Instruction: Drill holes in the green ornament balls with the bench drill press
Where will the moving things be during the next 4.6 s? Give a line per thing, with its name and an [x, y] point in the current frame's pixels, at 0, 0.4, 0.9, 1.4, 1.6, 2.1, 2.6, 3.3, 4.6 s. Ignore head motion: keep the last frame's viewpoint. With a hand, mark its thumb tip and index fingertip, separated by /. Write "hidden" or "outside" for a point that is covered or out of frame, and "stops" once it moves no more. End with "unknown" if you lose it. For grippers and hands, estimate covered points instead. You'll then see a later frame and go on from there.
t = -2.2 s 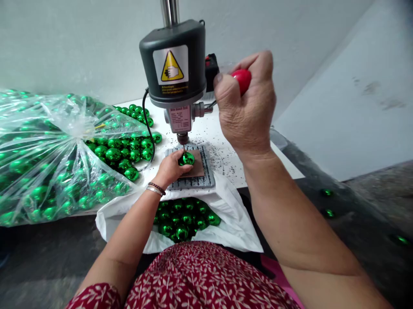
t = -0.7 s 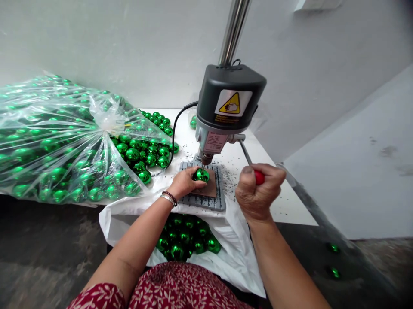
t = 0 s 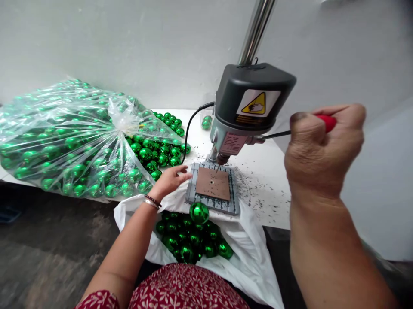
drill press feed lever with red knob: [325, 123] [324, 130] [323, 130] [321, 131] [321, 130] [321, 131] [322, 134] [322, 136] [316, 148]
shiny green ornament ball: hidden hidden [176, 164] [173, 166] [176, 159] [205, 175] [211, 174] [212, 174] [215, 177]
left hand: [190, 175]/[189, 169] [173, 167]/[177, 155] [179, 171]/[179, 159] [174, 175]/[175, 161] [181, 163]/[178, 153] [211, 175]/[205, 170] [215, 183]/[210, 168] [217, 178]/[213, 164] [221, 184]/[215, 170]
right hand: [298, 119]/[306, 120] [297, 123]/[305, 127] [297, 123]/[308, 124] [297, 123]/[307, 123] [296, 122]/[307, 124] [294, 122]/[308, 127] [301, 121]/[306, 127] [298, 126]/[302, 130] [295, 136]/[304, 143]

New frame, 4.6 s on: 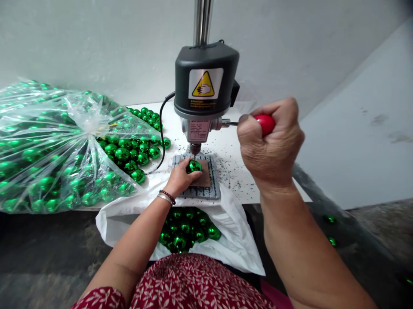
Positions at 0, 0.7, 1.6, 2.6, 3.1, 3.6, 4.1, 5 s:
drill press feed lever with red knob: [264, 124] [251, 151] [270, 101] [266, 110] [267, 112] [265, 114] [266, 115] [264, 118]
shiny green ornament ball: [194, 167] [194, 167] [189, 198] hidden hidden hidden hidden hidden
shiny green ornament ball: hidden hidden hidden [174, 168] [183, 165] [189, 166] [188, 163] [194, 168]
left hand: [200, 173]/[194, 160] [199, 174]/[194, 161] [181, 188]/[178, 171] [172, 166]/[173, 159] [188, 172]/[184, 157] [192, 172]/[190, 158] [191, 168]/[188, 158] [197, 174]/[194, 160]
right hand: [246, 116]/[254, 121] [239, 142]/[241, 145] [249, 99]/[255, 102] [245, 105]/[254, 106] [246, 105]/[255, 108] [246, 105]/[251, 110] [246, 104]/[252, 111] [244, 110]/[250, 117]

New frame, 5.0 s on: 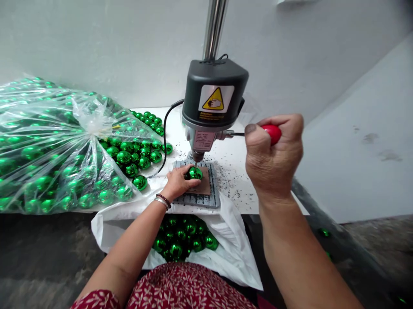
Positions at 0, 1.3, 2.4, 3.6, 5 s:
drill press feed lever with red knob: [270, 134] [258, 161] [274, 125] [269, 131] [270, 138]
shiny green ornament ball: hidden hidden [152, 174] [189, 173] [195, 175]
left hand: [198, 181]/[195, 166] [199, 182]/[195, 169] [157, 181]/[153, 168] [192, 180]/[191, 167] [197, 184]/[198, 169]
right hand: [251, 125]/[256, 131] [243, 151]/[249, 152] [253, 121]/[260, 123] [252, 119]/[256, 124] [250, 130]/[261, 134]

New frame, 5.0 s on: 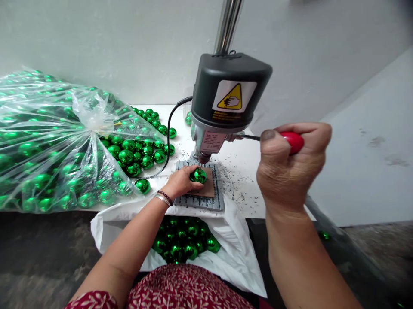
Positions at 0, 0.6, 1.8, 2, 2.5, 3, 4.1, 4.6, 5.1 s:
drill press feed lever with red knob: [291, 142] [286, 152] [275, 165] [294, 123] [293, 127] [289, 130] [293, 133] stops
shiny green ornament ball: [199, 176] [199, 176] [198, 177] [196, 179] [188, 219] hidden hidden hidden hidden
shiny green ornament ball: [143, 185] [143, 185] [143, 185] [143, 185] [143, 185] [145, 187] [185, 176] [191, 174] [195, 173]
left hand: [201, 186]/[201, 170] [201, 186]/[200, 171] [202, 186]/[200, 174] [201, 188]/[200, 173] [188, 217]/[188, 196] [143, 194]/[147, 179] [191, 180]/[188, 171] [195, 172]/[195, 171] [202, 173]/[196, 169]
right hand: [268, 132]/[279, 137] [265, 143]/[273, 146] [258, 153]/[261, 154] [275, 113]/[277, 121] [268, 124]/[280, 123] [266, 124]/[280, 125] [272, 123]/[278, 127] [271, 120]/[279, 127] [274, 121]/[280, 127]

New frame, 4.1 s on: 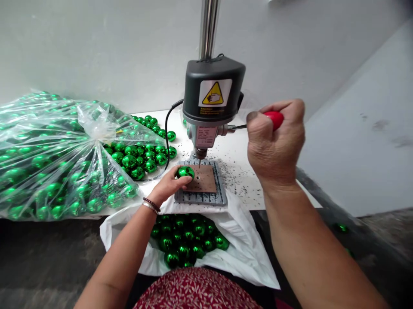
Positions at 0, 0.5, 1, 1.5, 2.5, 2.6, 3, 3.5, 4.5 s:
drill press feed lever with red knob: [273, 120] [273, 119] [272, 119] [272, 119] [272, 83] [272, 83] [272, 90] [268, 138] [273, 109]
shiny green ornament ball: [185, 173] [191, 172] [195, 171] [195, 170] [197, 172] [198, 173] [200, 173] [199, 173] [195, 175]
left hand: [192, 177]/[188, 169] [196, 170]/[195, 169] [202, 170]/[197, 167] [201, 177]/[195, 164] [203, 181]/[198, 165] [204, 181]/[199, 166] [206, 178]/[198, 166] [205, 179]/[200, 171] [202, 183]/[198, 173]
right hand: [254, 114]/[261, 117] [253, 111]/[262, 116] [255, 111]/[262, 116] [253, 112]/[262, 116] [253, 77]/[269, 86] [254, 79]/[268, 88] [252, 86]/[266, 95] [253, 135]/[257, 138] [254, 104]/[259, 111]

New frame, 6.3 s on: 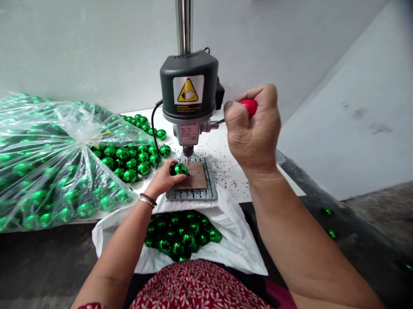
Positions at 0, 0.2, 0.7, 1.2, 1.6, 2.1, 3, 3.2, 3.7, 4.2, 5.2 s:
drill press feed lever with red knob: [248, 107] [248, 108] [248, 108] [249, 109] [249, 113] [247, 128] [240, 148] [248, 97] [251, 98] [250, 101] [249, 106]
shiny green ornament ball: [179, 170] [182, 170] [186, 170] [190, 169] [190, 170] [190, 170] [189, 171] [187, 173] hidden hidden hidden
shiny green ornament ball: hidden hidden hidden hidden [155, 161] [155, 161] [155, 161] [155, 161] [155, 161] [147, 167] [173, 170]
left hand: [185, 176]/[179, 163] [186, 178]/[182, 164] [190, 176]/[189, 161] [194, 178]/[192, 164] [194, 178]/[191, 163] [195, 179]/[193, 166] [194, 179]/[191, 163] [192, 182]/[190, 167] [153, 169]/[151, 162] [152, 170]/[146, 161] [179, 172]/[177, 166]
right hand: [230, 100]/[237, 106] [231, 98]/[236, 105] [229, 99]/[236, 105] [230, 101]/[235, 106] [228, 106]/[236, 111] [230, 121]/[236, 128] [228, 139]/[231, 142] [228, 95]/[234, 101] [226, 100]/[237, 97] [228, 100]/[238, 101] [229, 101]/[237, 104]

